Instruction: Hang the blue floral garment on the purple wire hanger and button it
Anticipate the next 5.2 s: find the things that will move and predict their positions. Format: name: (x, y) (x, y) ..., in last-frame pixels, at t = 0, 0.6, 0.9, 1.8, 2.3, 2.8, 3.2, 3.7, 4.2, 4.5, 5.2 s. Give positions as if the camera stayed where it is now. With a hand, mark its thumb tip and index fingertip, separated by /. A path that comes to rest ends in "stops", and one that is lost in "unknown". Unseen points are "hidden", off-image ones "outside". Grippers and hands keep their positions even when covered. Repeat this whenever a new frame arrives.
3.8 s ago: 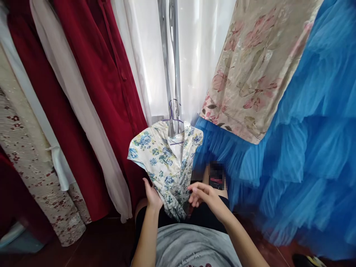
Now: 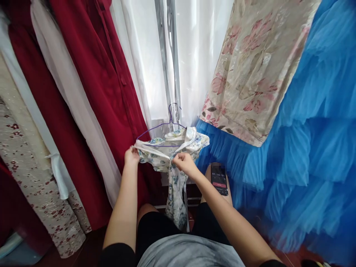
white garment with blue floral print: (175, 162) (178, 196) (196, 207) (180, 172) (177, 167) (178, 167) (176, 161) (128, 206) (170, 160) (177, 161) (178, 168)
purple wire hanger: (171, 133) (171, 133) (171, 133) (171, 133) (171, 133) (172, 126) (170, 117) (123, 156) (182, 127) (176, 124) (182, 132)
left hand: (135, 142)/(134, 145) (180, 170)/(182, 170) (191, 199)/(190, 202) (163, 161)/(162, 164) (139, 149)/(142, 149) (150, 136)/(147, 136) (152, 118)/(153, 126) (139, 113)/(153, 126) (158, 136)/(168, 141) (158, 157)/(159, 155) (172, 190)/(170, 185)
right hand: (174, 160)/(176, 163) (174, 180)/(172, 178) (196, 187)/(196, 185) (193, 128)/(195, 130) (189, 127)/(188, 130) (202, 129)/(197, 133) (206, 114)/(201, 117) (178, 160)/(170, 130) (206, 145)/(209, 129) (203, 136)/(206, 122) (183, 176)/(184, 185)

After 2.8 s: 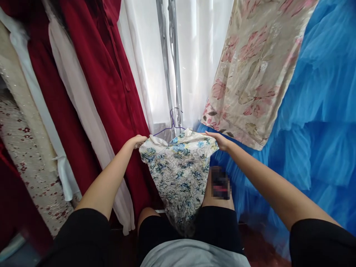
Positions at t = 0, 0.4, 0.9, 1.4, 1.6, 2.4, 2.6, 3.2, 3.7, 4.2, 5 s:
white garment with blue floral print: (179, 172) (177, 166) (130, 210) (172, 165) (178, 166) (179, 173) (179, 171) (185, 168) (183, 167) (185, 169) (192, 167)
purple wire hanger: (174, 132) (172, 124) (130, 160) (183, 133) (177, 131) (183, 138) stops
left hand: (152, 142)/(149, 141) (155, 124)/(156, 131) (143, 119)/(156, 131) (160, 141)/(170, 146) (160, 162)/(161, 159) (173, 196)/(172, 191) (168, 197)/(163, 191) (191, 193)/(194, 195) (190, 176)/(192, 176) (175, 131)/(176, 133) (165, 164)/(167, 166)
right hand: (203, 135)/(198, 138) (206, 120)/(202, 123) (179, 165)/(172, 136) (207, 151)/(210, 135) (204, 142)/(207, 128) (184, 181)/(186, 190) (189, 183)/(190, 191) (191, 170)/(191, 178) (186, 137)/(186, 142) (187, 146)/(188, 151) (195, 173)/(195, 174)

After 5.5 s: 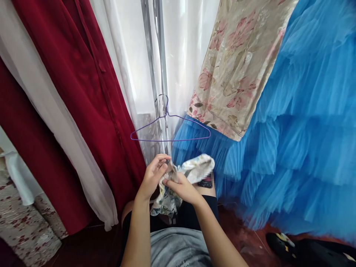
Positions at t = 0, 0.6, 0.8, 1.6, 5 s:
white garment with blue floral print: (175, 184) (176, 221) (179, 209) (161, 165) (155, 172)
left hand: (165, 164)/(172, 160) (164, 240)/(171, 227) (164, 210)/(157, 212) unknown
right hand: (163, 182)/(166, 184) (170, 243)/(172, 231) (186, 219)/(192, 209) (178, 137)/(180, 139) (172, 181)/(173, 183)

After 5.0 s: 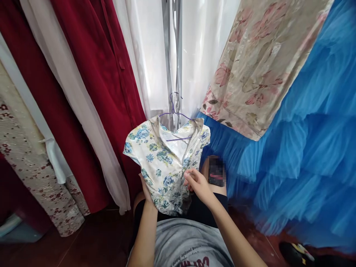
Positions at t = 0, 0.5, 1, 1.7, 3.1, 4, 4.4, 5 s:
white garment with blue floral print: (168, 165) (170, 161) (172, 163) (174, 157) (179, 161) (198, 195) (193, 166) (178, 162)
left hand: (145, 172)/(158, 167) (172, 177)/(167, 167) (164, 174)/(159, 170) (188, 185)/(190, 185) (146, 156)/(146, 159) (189, 185)/(189, 184) (167, 167)/(159, 173) (146, 154)/(150, 155)
right hand: (184, 174)/(185, 176) (181, 166)/(183, 171) (181, 173)/(186, 180) (178, 126)/(180, 132) (181, 160)/(183, 165) (204, 171)/(202, 172) (211, 131)/(215, 132) (188, 120)/(188, 122)

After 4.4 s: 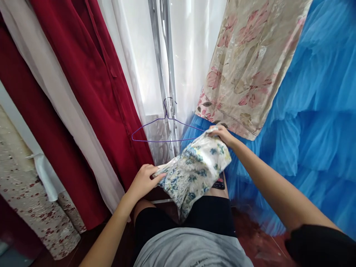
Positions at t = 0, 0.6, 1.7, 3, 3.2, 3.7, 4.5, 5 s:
white garment with blue floral print: (192, 172) (177, 170) (168, 159) (128, 200) (131, 203) (145, 199) (175, 158) (175, 165)
purple wire hanger: (167, 130) (167, 130) (167, 125) (129, 151) (147, 151) (153, 161) (173, 120) (178, 128)
left hand: (165, 176)/(158, 182) (143, 163)/(147, 164) (127, 131)/(132, 129) (129, 116)/(142, 125) (160, 115)/(170, 126) (172, 118)/(181, 129) (152, 158)/(150, 154) (168, 186)/(165, 180)
right hand: (208, 135)/(211, 136) (184, 126)/(184, 128) unknown

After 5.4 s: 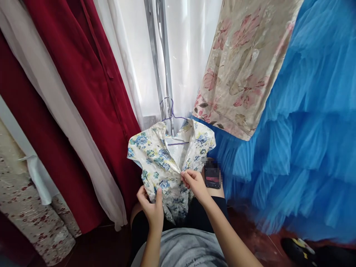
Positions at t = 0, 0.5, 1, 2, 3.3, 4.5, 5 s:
white garment with blue floral print: (170, 165) (175, 159) (174, 161) (186, 159) (191, 197) (169, 168) (172, 167)
left hand: (159, 188)/(148, 183) (184, 180)/(187, 183) (179, 160)/(180, 158) (156, 170)/(157, 171) (168, 176)/(160, 181) (139, 137)/(134, 139) (153, 128)/(148, 126)
right hand: (182, 170)/(183, 181) (184, 156)/(184, 164) (178, 128)/(178, 134) (197, 160)/(196, 166) (200, 182)/(202, 186) (182, 144)/(185, 150) (200, 138)/(202, 125)

